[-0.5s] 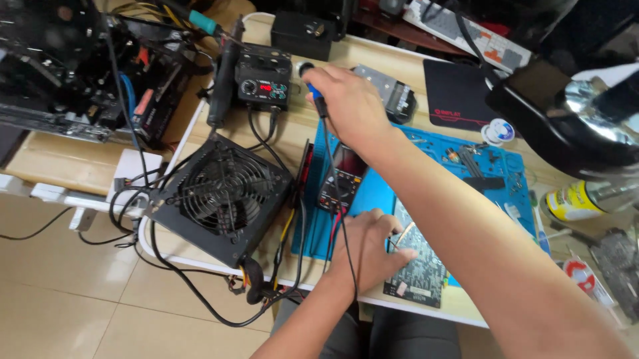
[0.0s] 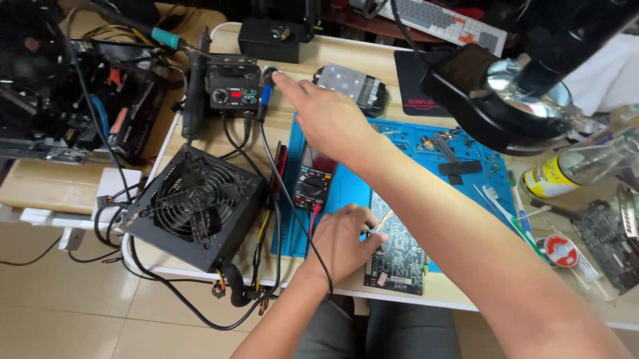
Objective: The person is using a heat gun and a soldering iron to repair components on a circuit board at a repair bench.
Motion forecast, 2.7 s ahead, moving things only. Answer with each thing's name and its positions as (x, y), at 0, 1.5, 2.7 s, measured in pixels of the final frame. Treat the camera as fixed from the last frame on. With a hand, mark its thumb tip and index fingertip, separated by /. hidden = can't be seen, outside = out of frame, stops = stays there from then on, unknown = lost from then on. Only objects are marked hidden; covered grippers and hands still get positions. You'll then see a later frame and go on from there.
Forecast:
left hand: (382, 237)/(373, 226) (367, 211)/(374, 201) outside
right hand: (302, 119)/(278, 79) (545, 273)/(546, 267) (450, 266)/(449, 262)

